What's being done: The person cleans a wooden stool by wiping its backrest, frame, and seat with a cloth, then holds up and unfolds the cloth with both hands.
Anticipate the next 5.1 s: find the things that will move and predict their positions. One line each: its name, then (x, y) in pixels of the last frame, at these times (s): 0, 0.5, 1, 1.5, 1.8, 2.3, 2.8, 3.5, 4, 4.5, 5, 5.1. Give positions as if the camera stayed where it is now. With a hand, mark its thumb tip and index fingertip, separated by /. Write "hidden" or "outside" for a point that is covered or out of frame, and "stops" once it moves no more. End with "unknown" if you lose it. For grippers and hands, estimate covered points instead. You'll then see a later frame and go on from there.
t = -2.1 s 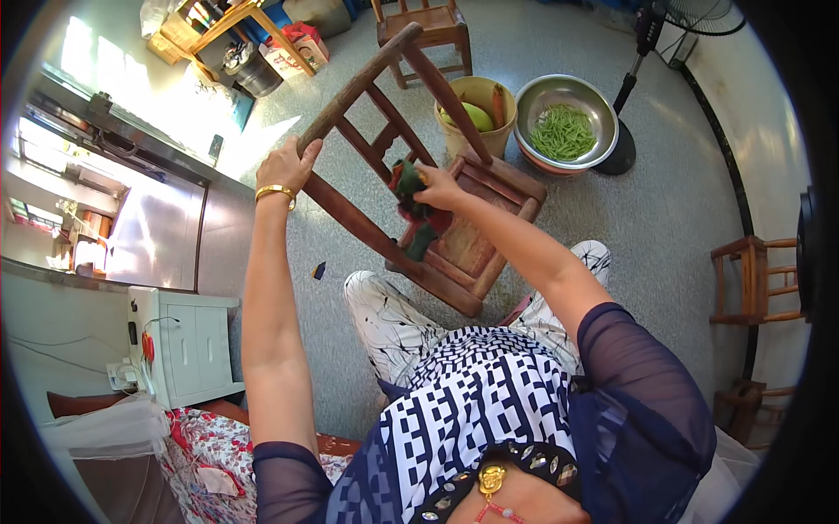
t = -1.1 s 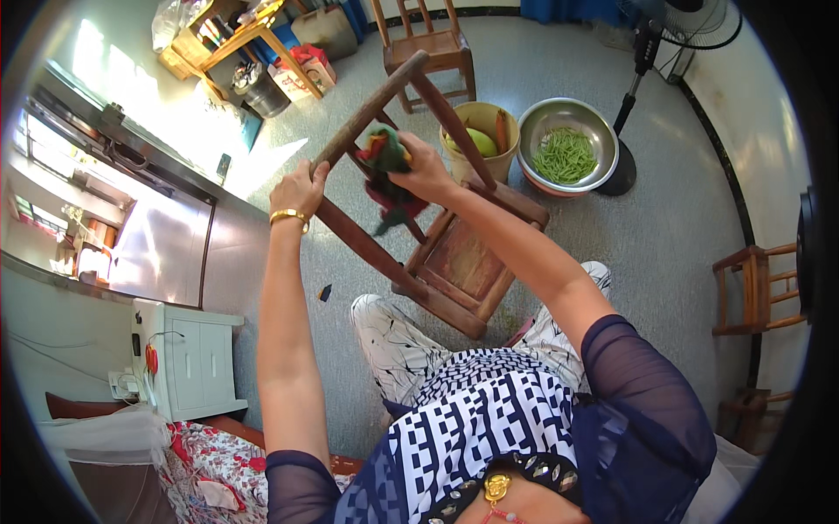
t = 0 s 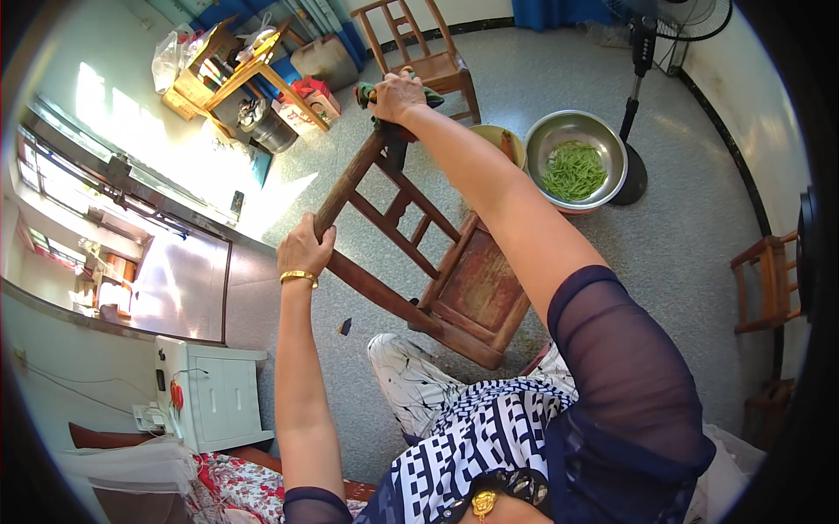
multicolored cloth: (391, 102) (435, 93) (448, 143) (494, 191) (500, 224) (528, 250) (530, 284) (489, 308) (491, 311) (489, 302) (481, 314) (481, 317)
worn dark wooden stool with backrest: (435, 255) (445, 247) (440, 254) (453, 261) (450, 264) (456, 262) (451, 266) stops
left hand: (330, 229)/(313, 224) (345, 216)/(325, 213) (333, 226)/(312, 221) (334, 222)/(315, 214) (328, 228)/(311, 221) (332, 224)/(314, 216) (500, 318)/(506, 309) (483, 306)/(477, 295) (471, 302)/(480, 295) (486, 299)/(481, 290) (456, 284)/(464, 282) (448, 285)/(468, 285)
right hand: (369, 106)/(382, 91) (448, 73)/(442, 81) (444, 120)/(442, 129) (495, 166)/(492, 174) (505, 203)/(511, 204) (526, 237)/(534, 230) (538, 267)/(544, 271) (505, 310)/(505, 299) (517, 290)/(508, 285) (502, 297)/(503, 297) (503, 287)/(496, 289) (502, 286)/(493, 291)

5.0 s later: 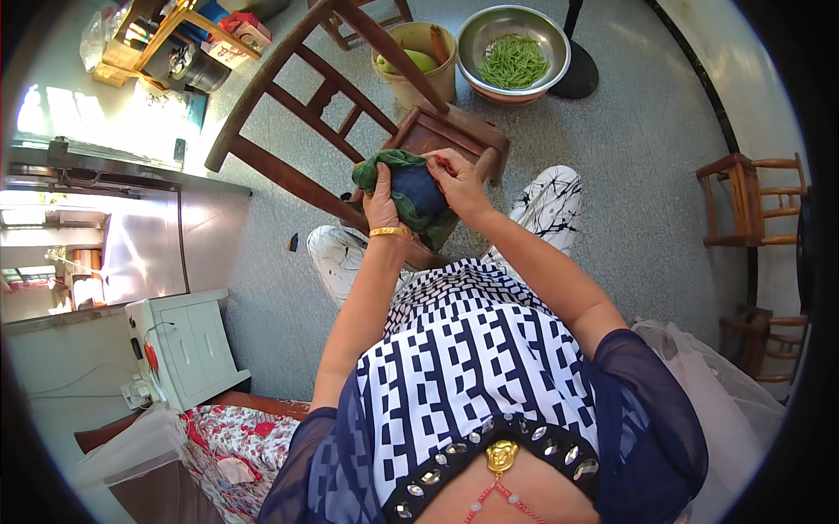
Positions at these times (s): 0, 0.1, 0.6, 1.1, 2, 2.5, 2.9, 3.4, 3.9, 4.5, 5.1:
multicolored cloth: (410, 191) (411, 194) (388, 196) (393, 195) (410, 179) (419, 95) outside (250, 86) outside (391, 21) (353, 24)
left hand: (379, 162)/(390, 161) (371, 164)/(394, 163) (345, 170)/(352, 174) (352, 170)/(372, 167) (380, 153)/(392, 150) (319, 112)/(275, 84) (272, 128)/(249, 124) (250, 121)/(244, 123) stops
right hand: (429, 157)/(423, 162) (426, 156)/(420, 165) (444, 151)/(440, 138) (406, 217)/(397, 174) (404, 208)/(400, 146) (431, 108)/(419, 84) outside (267, 91)/(258, 86) outside (372, 8)/(387, 9) (340, 31)/outside

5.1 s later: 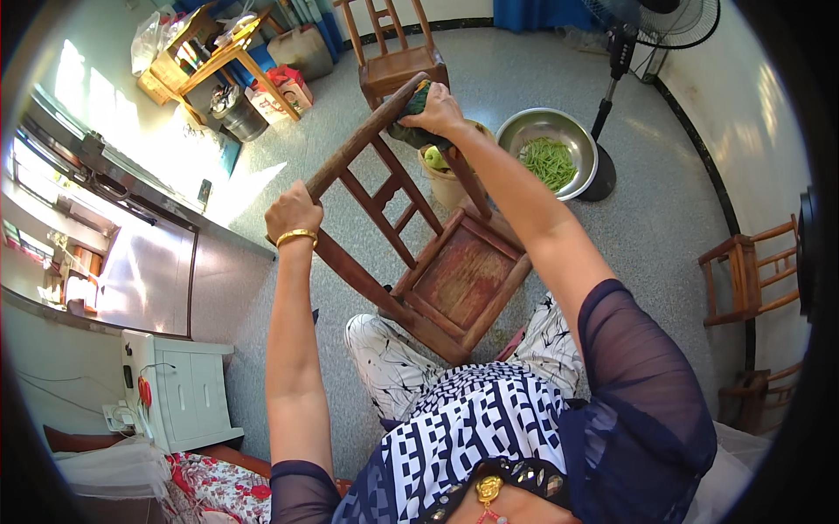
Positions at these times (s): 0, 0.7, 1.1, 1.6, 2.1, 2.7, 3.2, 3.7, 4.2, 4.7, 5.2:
multicolored cloth: (416, 118) (434, 154) (478, 218) (492, 255) (509, 234) (496, 290) (501, 281) (505, 276) (475, 312) (525, 241) (500, 233)
worn dark wooden stool with backrest: (416, 244) (423, 243) (428, 244) (430, 249) (431, 248) (433, 250) (431, 252) stops
left hand: (305, 200)/(300, 197) (308, 203)/(295, 200) (309, 200)/(294, 197) (309, 198)/(295, 195) (321, 179)/(289, 189) (320, 178)/(287, 190) (320, 177)/(285, 186) (321, 175)/(286, 183) (322, 177)/(287, 184) (321, 180)/(288, 187) (323, 182)/(289, 193)
right hand: (403, 123)/(430, 86) (431, 160)/(450, 134) (476, 226)/(489, 204) (483, 250)/(484, 235) (507, 243)/(518, 220) (471, 299)/(476, 277) (479, 298)/(476, 274) (482, 289)/(484, 267) (464, 335)/(451, 314) (510, 246)/(519, 223) (479, 236)/(489, 211)

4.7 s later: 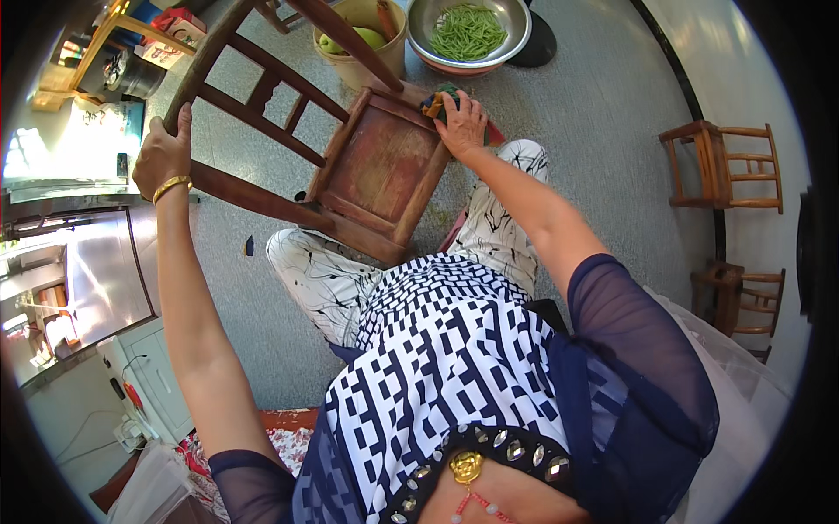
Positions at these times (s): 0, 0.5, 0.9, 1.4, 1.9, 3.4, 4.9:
multicolored cloth: (454, 113) (423, 107) (405, 142) (371, 125) (380, 113) (328, 180) (396, 188)
left hand: (189, 106)/(164, 128) (190, 107)/(163, 134) (190, 105)/(164, 132) (188, 111)/(162, 136) (185, 113)/(159, 140) (173, 117)/(160, 145) (204, 96)/(188, 127)
right hand: (436, 120)/(443, 93) (398, 114)/(405, 85) (382, 158)/(380, 129) (361, 144)/(360, 111) (362, 132)/(358, 101) (327, 198)/(305, 183) (400, 206)/(376, 196)

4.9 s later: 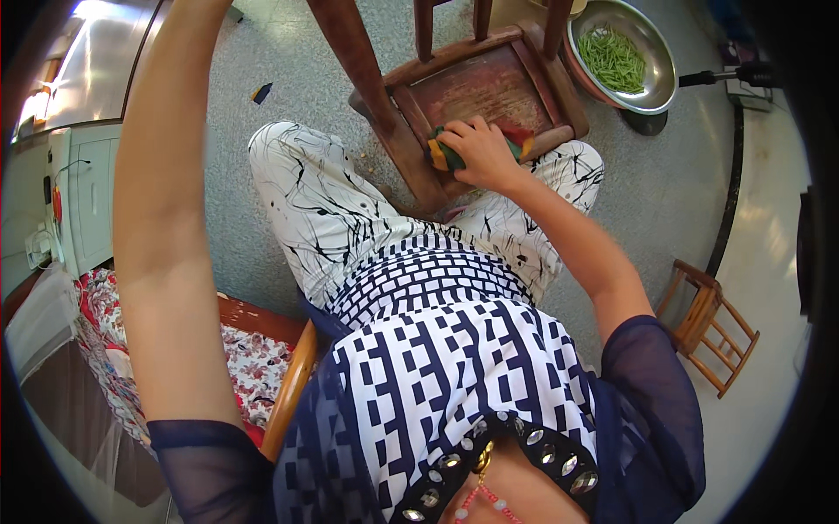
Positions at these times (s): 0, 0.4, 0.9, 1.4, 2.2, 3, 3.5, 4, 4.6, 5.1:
multicolored cloth: (469, 147) (411, 140) (451, 195) (496, 157) (551, 126) (517, 107) outside outside (539, 38) outside
worn dark wooden stool with backrest: (450, 50) (447, 57) (441, 58) (445, 54) (452, 42) (455, 33) (451, 33) (452, 30) stops
right hand: (459, 167)/(442, 138) (410, 164)/(381, 141) (446, 218)/(424, 199) (477, 172)/(469, 148) (531, 133)/(536, 107) (485, 106)/(504, 79) outside outside (527, 47)/(564, 28) outside

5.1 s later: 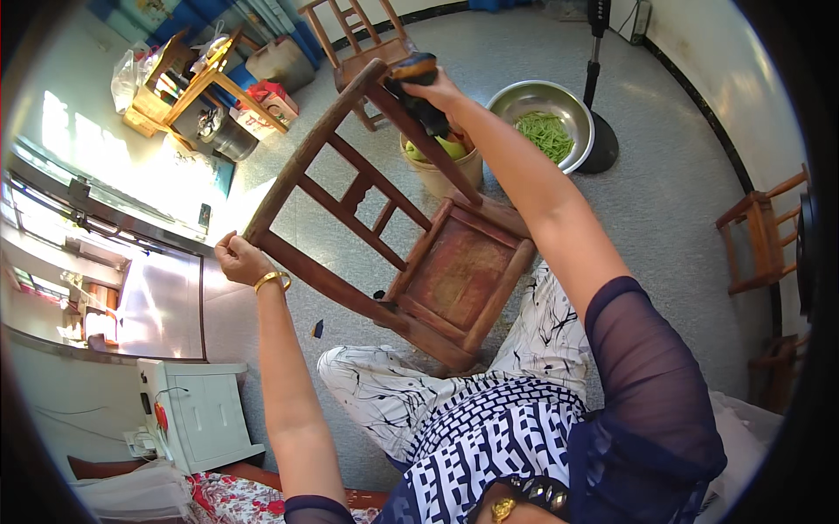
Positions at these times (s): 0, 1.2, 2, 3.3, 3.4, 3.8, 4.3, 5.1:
multicolored cloth: (416, 83) (484, 191) (361, 66) (274, 168) (295, 144) (355, 75) (348, 81) (236, 247)
left hand: (229, 244)/(232, 238) (227, 241)/(230, 233) (308, 234)/(306, 245) (320, 250)/(307, 259) stops
right hand: (397, 91)/(405, 74) (479, 187)/(490, 180) (337, 74)/(349, 49) (254, 187)/(262, 162) (273, 160)/(280, 136) (333, 87)/(336, 60) (323, 95)/(330, 64) (221, 280)/(218, 248)

